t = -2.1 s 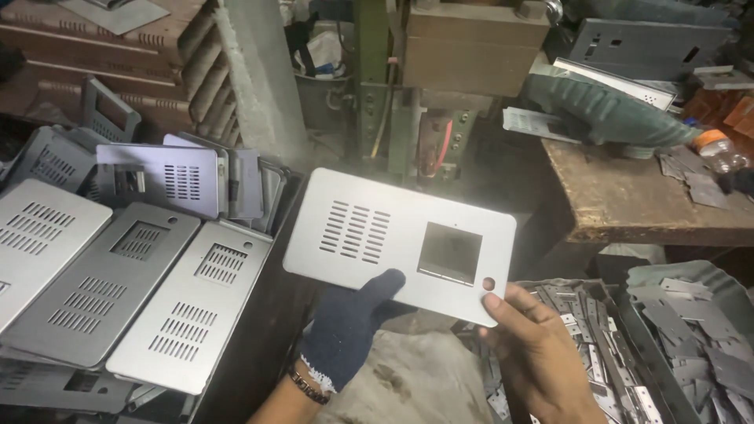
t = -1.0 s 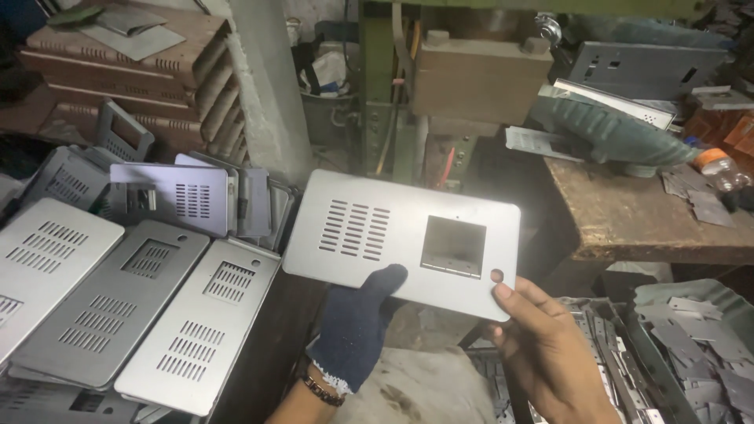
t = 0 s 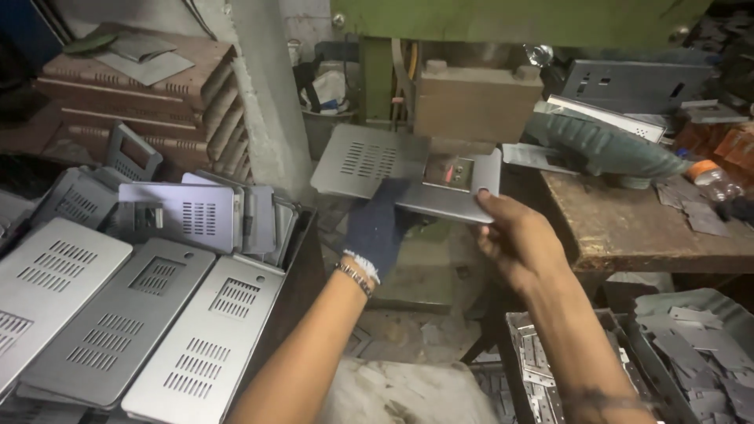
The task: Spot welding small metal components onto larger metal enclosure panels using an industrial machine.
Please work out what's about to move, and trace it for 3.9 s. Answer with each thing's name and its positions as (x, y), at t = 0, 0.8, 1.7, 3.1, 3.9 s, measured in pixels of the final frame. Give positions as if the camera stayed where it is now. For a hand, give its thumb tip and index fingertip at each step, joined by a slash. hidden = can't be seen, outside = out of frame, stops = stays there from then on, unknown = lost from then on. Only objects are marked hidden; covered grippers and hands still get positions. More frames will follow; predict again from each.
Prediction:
silver vented metal panel: (406, 173) (402, 172) (414, 174) (393, 172) (351, 197)
left hand: (396, 182)/(402, 181) (396, 179)/(400, 178) (371, 183)/(376, 181) (370, 200)/(356, 181) (325, 211)/(328, 195)
right hand: (486, 196)/(482, 199) (481, 189)/(477, 193) (500, 195)/(495, 197) (477, 192)/(472, 191) (516, 248)/(494, 253)

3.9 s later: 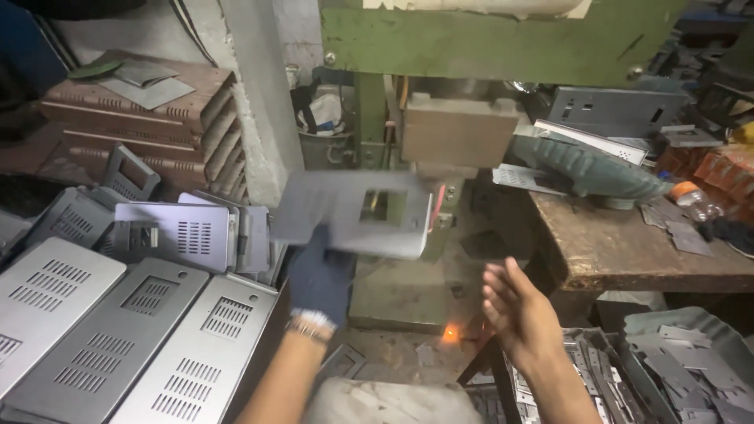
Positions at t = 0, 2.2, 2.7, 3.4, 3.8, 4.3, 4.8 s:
silver vented metal panel: (351, 213) (479, 363) (533, 409) (540, 408) (542, 409) (537, 409) (535, 383)
left hand: (325, 227)/(328, 211) outside (480, 403)/(485, 396) (488, 408)/(488, 380) (489, 405)/(494, 382) (487, 413)/(492, 393) (480, 410)/(482, 376)
right hand: (512, 264)/(491, 269) outside outside outside outside outside outside

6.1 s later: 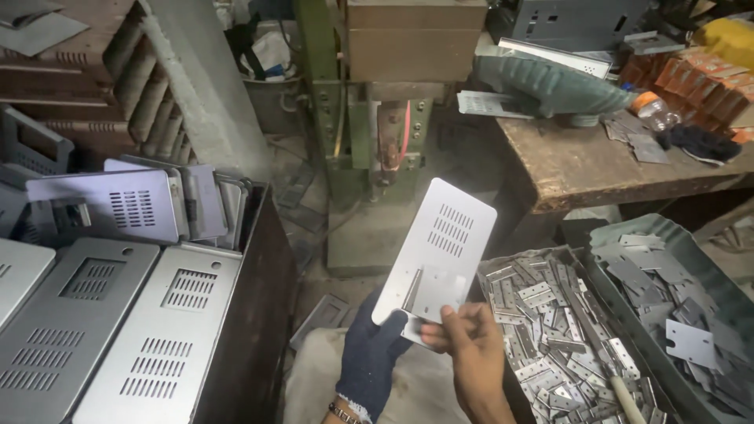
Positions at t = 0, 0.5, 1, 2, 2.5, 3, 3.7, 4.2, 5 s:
silver vented metal panel: (435, 258) (435, 262) (434, 269) (442, 262) (443, 261) (456, 233) (397, 143) (398, 151) (403, 145)
small square metal plate: (439, 293) (435, 297) (431, 306) (432, 294) (431, 294) (448, 266) (403, 157) (408, 157) (409, 152)
left hand: (399, 314)/(395, 288) (401, 314)/(397, 288) (402, 314)/(397, 288) (401, 302)/(394, 278) (402, 301)/(397, 278) (414, 274)/(407, 255) (374, 166)/(361, 158) (376, 166)/(355, 145) (350, 172)/(353, 162)
right hand: (450, 308)/(451, 313) (442, 310)/(447, 319) (439, 321)/(442, 331) (463, 289)/(468, 278) (463, 285)/(468, 275) (483, 258)/(486, 249) (432, 139)/(427, 136) (433, 137)/(424, 133) (436, 128)/(431, 122)

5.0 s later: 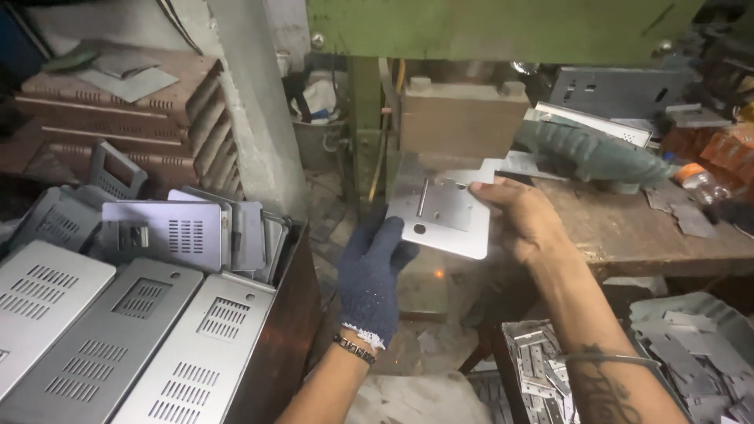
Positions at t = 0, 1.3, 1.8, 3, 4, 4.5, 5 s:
small square metal plate: (449, 205) (444, 199) (445, 203) hidden (447, 186) (442, 193) (443, 196)
right hand: (475, 184)/(471, 177) (471, 183)/(469, 187) (473, 181)/(472, 180) (473, 183)/(464, 179) (476, 166)/(469, 156) (473, 170)/(463, 161) (474, 178)/(473, 168)

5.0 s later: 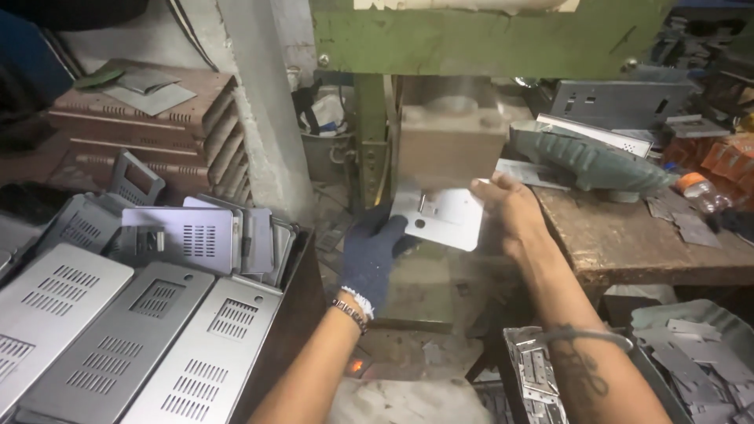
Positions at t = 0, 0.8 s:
silver vented metal panel: (439, 205) (505, 274)
small square metal plate: (447, 206) (492, 316)
left hand: (398, 218)/(403, 208) (425, 318)/(433, 293)
right hand: (476, 189)/(476, 180) (538, 298)/(533, 275)

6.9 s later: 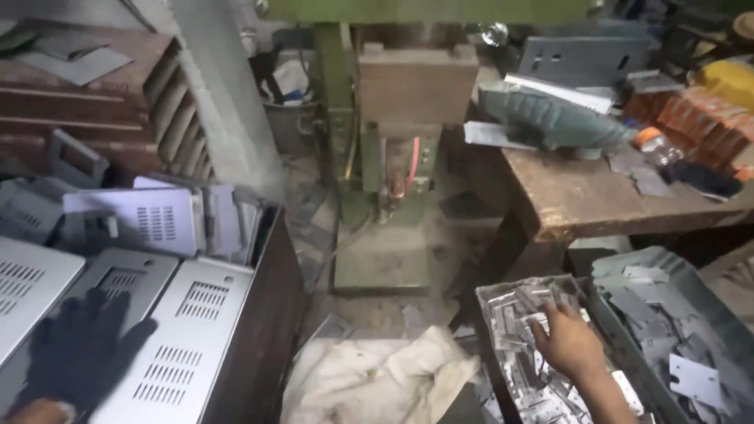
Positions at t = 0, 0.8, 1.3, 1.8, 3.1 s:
grey vented metal panel: hidden hidden (21, 347) (325, 314) (424, 287)
small metal hinge: hidden hidden (582, 330) (439, 282) hidden
right hand: (532, 316)/(544, 302) (548, 352)/(557, 350) (578, 325)/(583, 327) (450, 292)/(449, 288) (432, 298)/(422, 279)

